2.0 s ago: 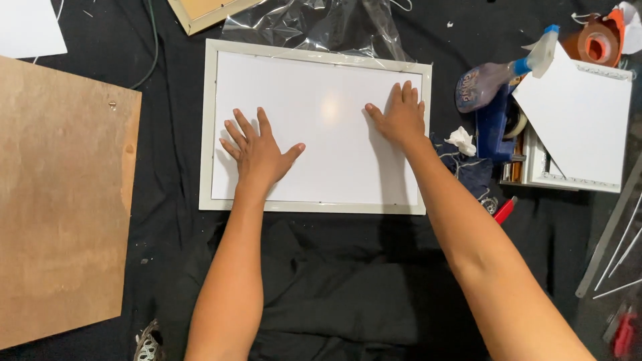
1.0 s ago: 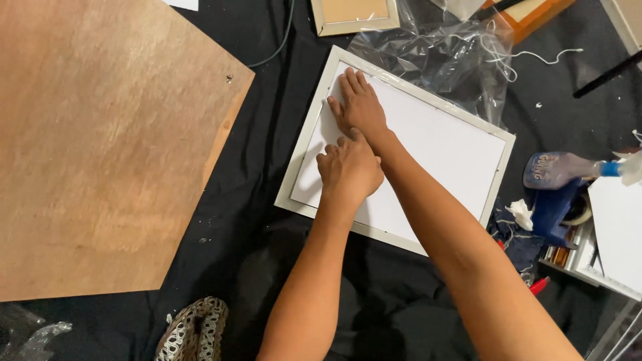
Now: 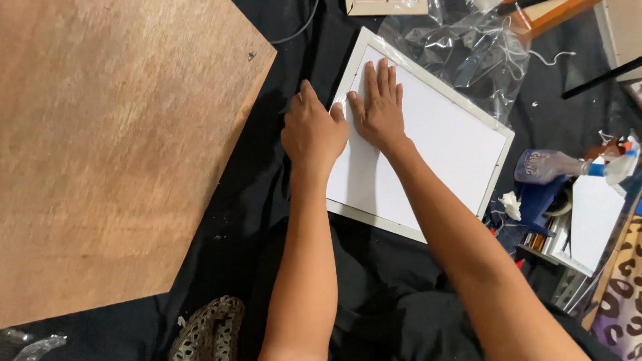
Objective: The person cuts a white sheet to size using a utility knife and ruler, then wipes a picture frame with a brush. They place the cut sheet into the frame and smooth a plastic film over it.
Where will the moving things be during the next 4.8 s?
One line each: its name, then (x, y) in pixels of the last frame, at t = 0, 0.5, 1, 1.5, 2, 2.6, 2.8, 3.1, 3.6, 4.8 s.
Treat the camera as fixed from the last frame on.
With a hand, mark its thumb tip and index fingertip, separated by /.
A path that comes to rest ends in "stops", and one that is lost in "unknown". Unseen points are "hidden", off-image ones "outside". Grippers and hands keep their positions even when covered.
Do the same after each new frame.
clear plastic film: (461, 55) (461, 55) (461, 55) (461, 55) (471, 58) (445, 164) (432, 160) (432, 159) (447, 182) (432, 171)
left hand: (337, 104)/(305, 84) (343, 95)/(304, 73) (368, 102)/(322, 74) (388, 102)/(342, 74) (403, 106)/(360, 81) (459, 150)/(386, 128) (422, 144)/(374, 132) (411, 149)/(386, 124) (409, 165)/(385, 151) (390, 235)/(407, 200)
right hand: (351, 94)/(368, 65) (326, 175)/(346, 124) (323, 184)/(339, 133) (436, 76)/(466, 57) (524, 67)/(524, 64) (453, 238)/(448, 229) (464, 216)/(474, 181) (447, 209)/(436, 188) (482, 239)/(472, 231) (465, 229)/(463, 210)

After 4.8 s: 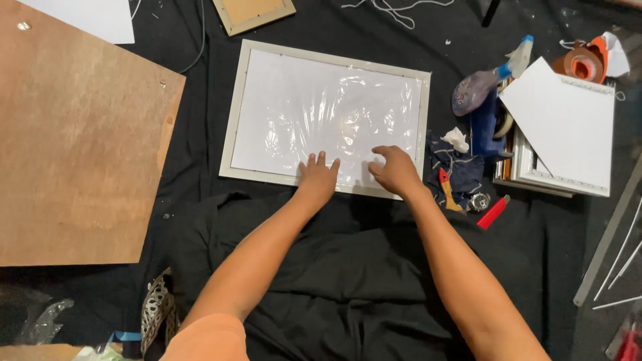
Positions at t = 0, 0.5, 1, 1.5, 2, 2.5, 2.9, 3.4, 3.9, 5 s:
clear plastic film: (336, 125) (322, 109) (309, 106) (289, 100) (289, 97) (315, 105) (326, 108) (332, 116) (322, 98) (316, 95)
left hand: (325, 195)/(336, 161) (327, 193)/(337, 166) (337, 184)/(333, 159) (307, 180)/(299, 144) (300, 170)/(300, 143) (342, 198)/(344, 158) (344, 189)/(341, 157) (338, 149)/(332, 122) (261, 101)/(222, 104) (234, 89)/(225, 108)
right hand: (371, 163)/(375, 150) (323, 86)/(347, 73) (322, 88)/(346, 73) (260, 85)/(279, 60) (270, 80)/(296, 62) (368, 94)/(394, 82) (388, 88)/(405, 84) (422, 73)/(424, 76) (424, 66)/(428, 74) (428, 47)/(434, 71)

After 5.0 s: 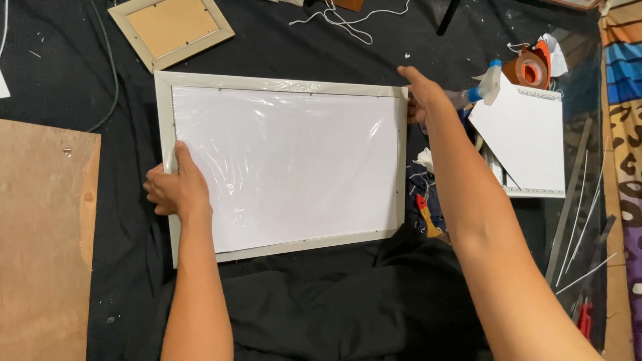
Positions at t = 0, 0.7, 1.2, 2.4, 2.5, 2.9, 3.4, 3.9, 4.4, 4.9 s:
clear plastic film: (291, 161) (292, 163) (295, 162) (305, 165) (305, 165) (301, 160) (297, 161) (293, 157) (293, 157) (292, 163)
left hand: (177, 146)/(169, 167) (179, 147)/(171, 167) (189, 145)/(176, 162) (331, 252)/(322, 195) (332, 249)/(322, 195) (337, 249)/(340, 195) (340, 243)/(340, 196) (331, 218)/(316, 174) (327, 212)/(313, 176) (301, 215)/(277, 180)
right hand: (397, 68)/(402, 89) (401, 80)/(414, 98) (393, 100)/(396, 88) (370, 223)/(361, 194) (365, 213)/(361, 180) (359, 165)/(370, 145) (353, 122)/(372, 113) (343, 120)/(361, 113) (282, 146)/(299, 117) (307, 226)/(305, 208)

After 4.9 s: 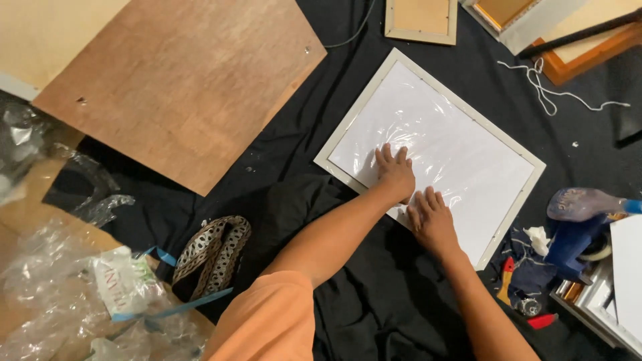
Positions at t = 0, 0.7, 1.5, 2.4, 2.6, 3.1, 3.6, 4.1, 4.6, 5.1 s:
large white picture frame with white sheet: (429, 158) (429, 158) (438, 160) (490, 146) (502, 135) (522, 115) (459, 169) (444, 166) (451, 167) (451, 167)
clear plastic film: (427, 158) (441, 171) (437, 164) (482, 144) (497, 133) (514, 113) (448, 166) (437, 166) (445, 167) (445, 167)
left hand: (406, 200)/(406, 164) (280, 168)/(247, 137) (386, 198)/(394, 194) (467, 158)/(470, 156) (494, 132)/(500, 134) (511, 109)/(506, 114) (412, 202)/(418, 206) (398, 199)/(404, 200) (409, 203)/(388, 168) (393, 190)/(370, 154)
right hand: (410, 210)/(414, 197) (456, 232)/(466, 222) (439, 245)/(461, 216) (527, 252)/(544, 239) (492, 248)/(487, 234) (473, 248)/(465, 227) (490, 240)/(488, 226) (433, 233)/(435, 210) (441, 230)/(441, 209) (435, 237)/(449, 218)

